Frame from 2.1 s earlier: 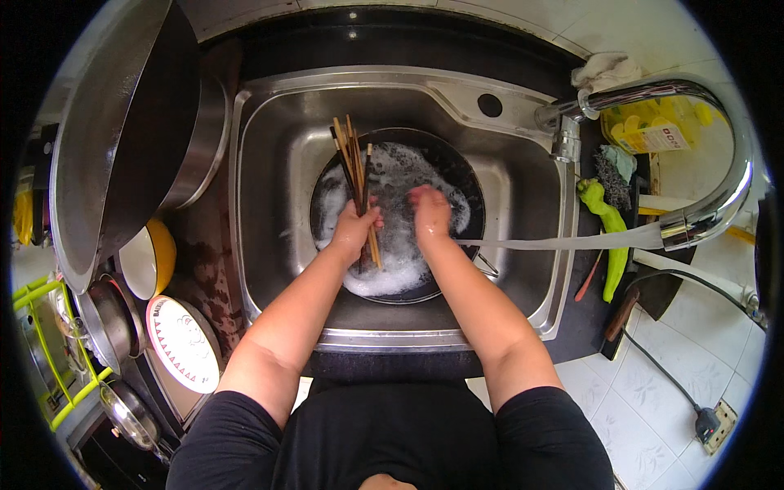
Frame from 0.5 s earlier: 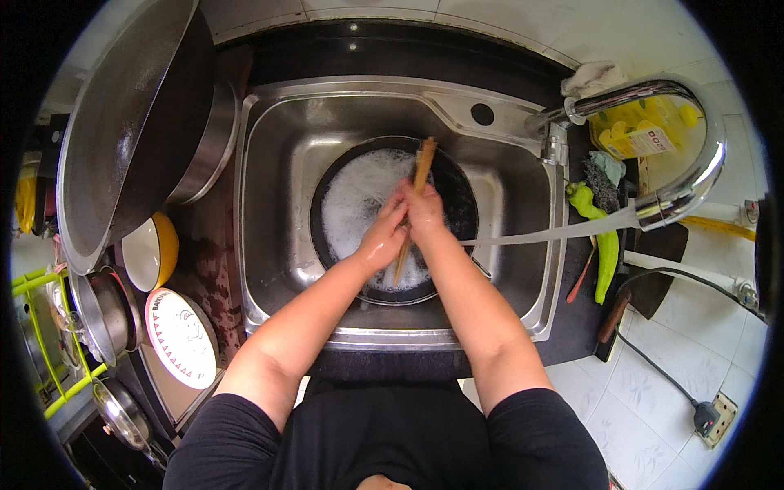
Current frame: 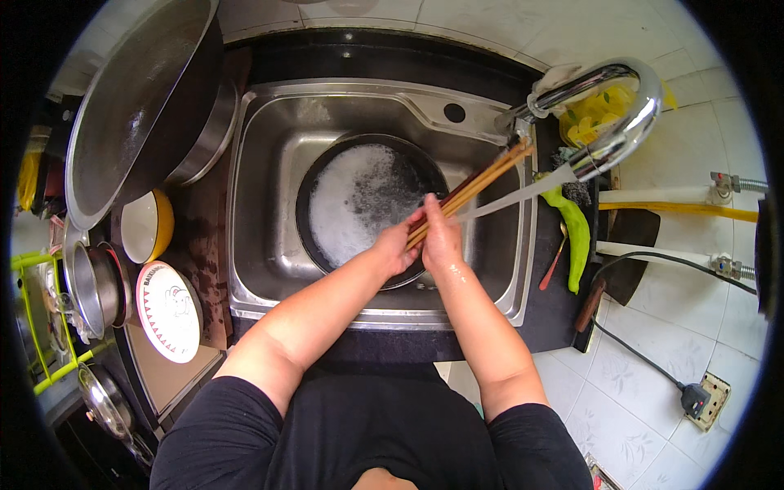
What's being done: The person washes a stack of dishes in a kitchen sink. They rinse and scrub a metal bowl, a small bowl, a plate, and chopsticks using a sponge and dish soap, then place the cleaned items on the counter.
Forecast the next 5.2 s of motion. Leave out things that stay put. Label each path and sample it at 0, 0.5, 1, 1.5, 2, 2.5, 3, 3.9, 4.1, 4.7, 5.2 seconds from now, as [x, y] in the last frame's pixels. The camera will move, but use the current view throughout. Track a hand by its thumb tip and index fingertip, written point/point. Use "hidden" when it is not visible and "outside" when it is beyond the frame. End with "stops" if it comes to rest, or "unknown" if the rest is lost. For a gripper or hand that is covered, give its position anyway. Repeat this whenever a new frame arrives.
bunch of wooden chopsticks: [463, 198] [441, 184] [432, 184] [444, 185] [414, 211] [411, 218] [402, 233] [375, 233] [392, 234] [377, 222] [376, 227]
left hand: [407, 221]/[419, 228] [417, 203]/[434, 212] [418, 199]/[434, 202] [403, 225]/[413, 236] [366, 221]/[370, 251] [413, 236]/[405, 243] [416, 246]/[403, 248] [384, 228]/[385, 233] [345, 208]/[347, 208] [341, 182]/[359, 181] [334, 186]/[349, 187]
right hand: [431, 195]/[425, 203] [442, 197]/[415, 200] [423, 200]/[412, 196] [405, 209]/[396, 216] [475, 142]/[463, 166] [453, 166]/[439, 181] [444, 172]/[434, 186] [410, 194]/[412, 192] [417, 177]/[417, 180] [356, 173]/[357, 184] [376, 173]/[374, 188]

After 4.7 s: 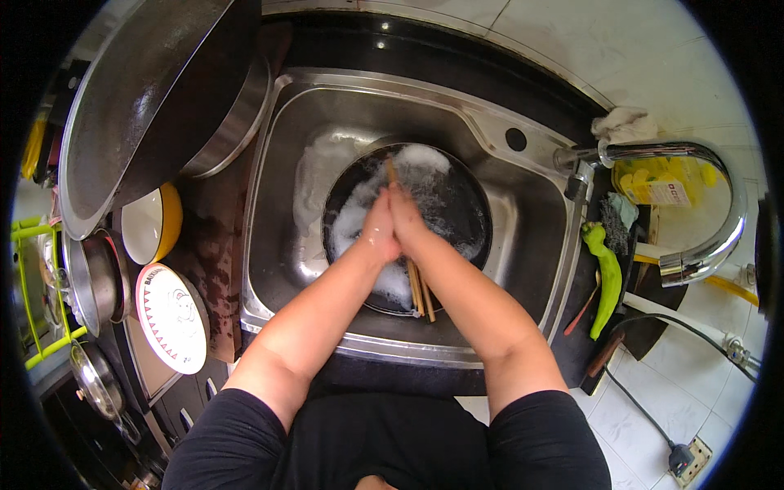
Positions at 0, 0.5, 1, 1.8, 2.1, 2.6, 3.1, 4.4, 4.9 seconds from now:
bunch of wooden chopsticks: [408, 239] [405, 241] [393, 217] [401, 212] [398, 216] [381, 205] [377, 182] [299, 221] [299, 205]
left hand: [375, 189]/[395, 193] [364, 191]/[380, 194] [364, 187]/[388, 180] [374, 184]/[400, 184] [371, 194]/[402, 197] [370, 176]/[393, 189] [384, 151]/[392, 159] [318, 223]/[311, 224] [311, 218]/[309, 217]
right hand: [392, 182]/[389, 192] [412, 184]/[406, 198] [371, 188]/[373, 182] [379, 180]/[391, 181] [391, 195]/[402, 193] [377, 213]/[378, 193] [399, 234]/[407, 233] [363, 263]/[351, 246] [352, 180]/[364, 153]

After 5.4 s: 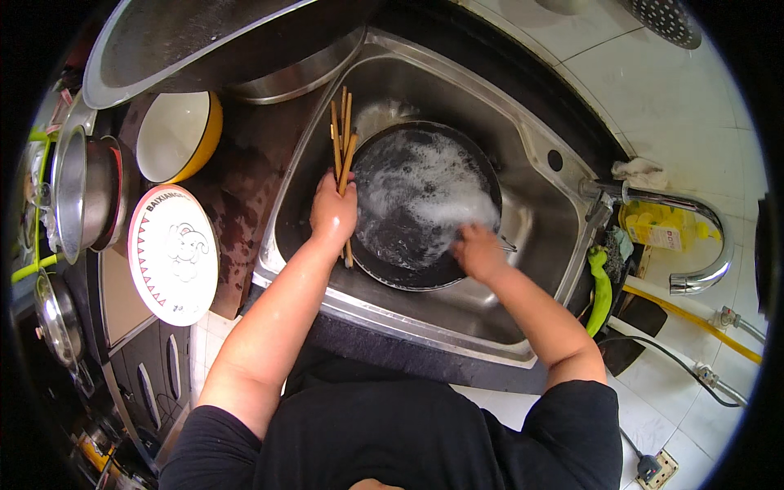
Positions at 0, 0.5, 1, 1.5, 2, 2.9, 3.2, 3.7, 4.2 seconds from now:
bunch of wooden chopsticks: [343, 178] [346, 180] [349, 182] [353, 186] [360, 187] stops
left hand: [351, 184]/[347, 177] [356, 187]/[351, 188] [357, 188]/[351, 187] [364, 187]/[361, 187] [370, 187]/[366, 188] [375, 189]/[375, 182] [371, 188]/[374, 185] [371, 188]/[379, 187] [372, 189]/[380, 190]
right hand: [454, 254]/[453, 243] [381, 160]/[378, 129] [453, 155]/[433, 131] [387, 258]/[385, 231] [468, 177]/[464, 149] [489, 202]/[475, 184] [432, 291]/[427, 268] [429, 296]/[420, 278] [433, 189]/[444, 171]

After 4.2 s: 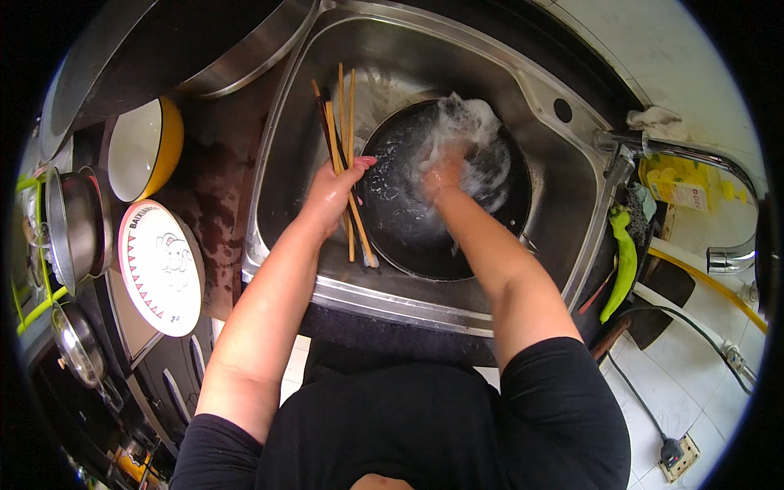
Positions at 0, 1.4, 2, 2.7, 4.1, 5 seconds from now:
bunch of wooden chopsticks: [347, 167] [415, 186] [404, 193] [485, 156] [359, 130] [359, 130]
dark steel wool scrubber: hidden hidden hidden hidden [502, 151] [496, 181]
left hand: [361, 163]/[370, 162] [423, 191]/[422, 190] [408, 163]/[411, 165] [467, 209]/[462, 198] [361, 171]/[361, 150] [367, 189]/[357, 140]
right hand: [433, 154]/[444, 134] [483, 160]/[474, 162] [459, 159]/[455, 156] [490, 100]/[486, 123] [499, 174]/[494, 165] [491, 194]/[486, 186]

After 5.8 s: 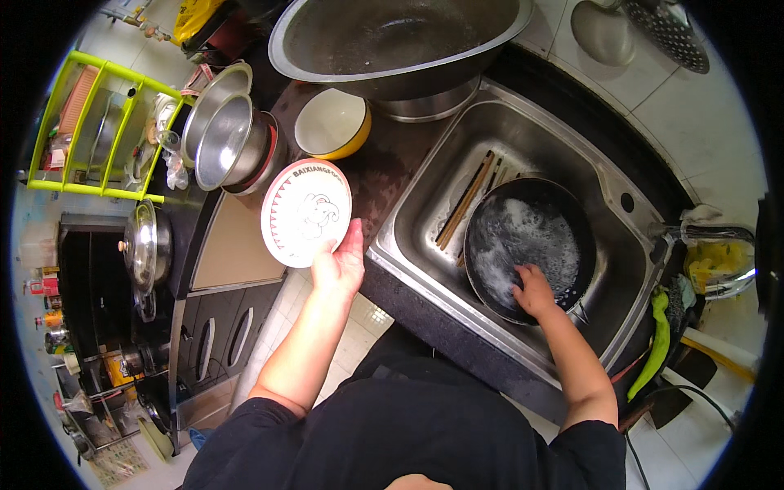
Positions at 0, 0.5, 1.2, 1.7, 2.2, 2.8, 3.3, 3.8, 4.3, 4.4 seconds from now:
pink-rimmed white bowl with elephant drawing: [306, 213] [471, 224] [522, 238] [606, 258] [606, 258] [606, 258] [606, 258] [606, 258] [552, 234] [550, 232]
dark steel wool scrubber: [517, 277] [505, 255] hidden hidden hidden hidden hidden hidden [504, 281] [498, 279]
left hand: [332, 234]/[337, 220] [442, 263]/[442, 243] [490, 243]/[499, 230] [622, 284]/[627, 273] [715, 260]/[716, 267] [730, 236]/[736, 246] [727, 243]/[732, 252] [696, 237]/[702, 250] [529, 235]/[533, 226] [531, 251]/[538, 231]
right hand: [517, 287]/[517, 264] [508, 268]/[503, 243] [595, 296]/[597, 284] [763, 261]/[761, 267] [759, 266]/[750, 262] [751, 263]/[746, 255] [753, 266]/[745, 258] [752, 277]/[750, 275] [506, 296]/[509, 290] [496, 296]/[499, 286]

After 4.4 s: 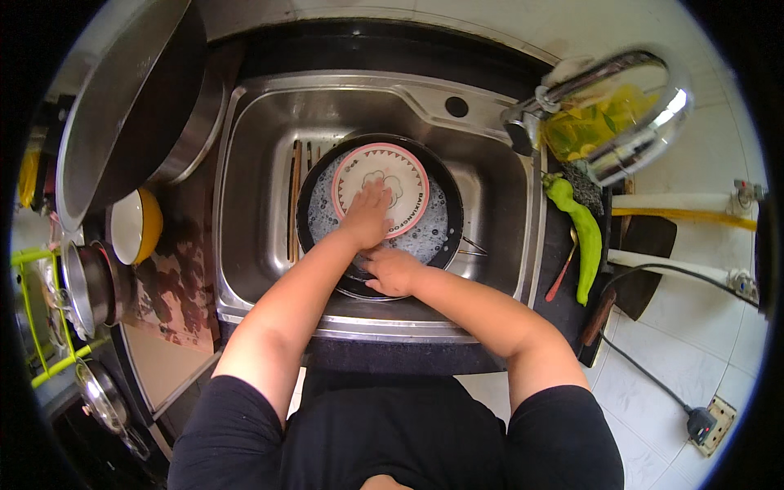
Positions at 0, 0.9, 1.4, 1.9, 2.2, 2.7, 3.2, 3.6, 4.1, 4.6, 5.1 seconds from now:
pink-rimmed white bowl with elephant drawing: [380, 190] [359, 211] [378, 197] [377, 181] [373, 179] [365, 194] [366, 204] [369, 206] stops
dark steel wool scrubber: [364, 261] [396, 242] [392, 194] [374, 213] [390, 208] [365, 223] [397, 203] [396, 210] [363, 243] [382, 228] [400, 212]
left hand: [384, 213]/[383, 188] [340, 210]/[333, 188] [349, 212]/[350, 207] [361, 209]/[366, 210] [360, 207]/[362, 205] [353, 215]/[353, 200] [346, 215]/[349, 207] [343, 223]/[343, 207] [350, 227]/[351, 225] [344, 226]/[343, 220] [348, 224]/[349, 223]
right hand: [370, 279]/[370, 267] [408, 256]/[396, 241] [381, 230]/[380, 199] [382, 219]/[376, 203] [397, 227]/[385, 209] [383, 236]/[368, 228] [400, 226]/[390, 217] [398, 233]/[387, 224] [381, 250]/[372, 243] [399, 240]/[392, 234] [403, 233]/[398, 227]

